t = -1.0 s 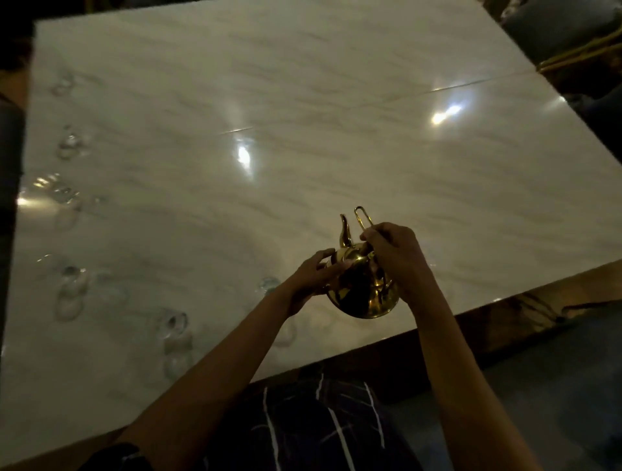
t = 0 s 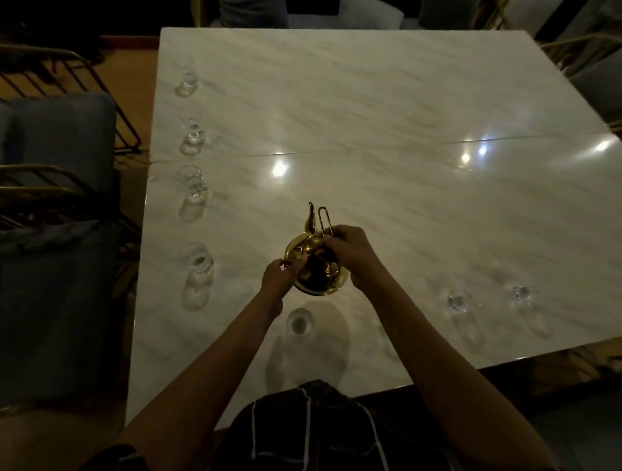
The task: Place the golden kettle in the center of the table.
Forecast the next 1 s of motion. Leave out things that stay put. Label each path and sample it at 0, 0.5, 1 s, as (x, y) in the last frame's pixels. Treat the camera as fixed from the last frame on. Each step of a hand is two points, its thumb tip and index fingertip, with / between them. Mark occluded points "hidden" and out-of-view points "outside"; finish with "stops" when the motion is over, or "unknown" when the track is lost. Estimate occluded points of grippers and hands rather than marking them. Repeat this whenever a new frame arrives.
golden kettle: (315, 262) (292, 252) (286, 247)
left hand: (306, 255)/(297, 264) (290, 253)/(287, 250) (283, 251)/(285, 248)
right hand: (325, 242)/(319, 241) (297, 236)/(290, 239) (293, 233)/(288, 235)

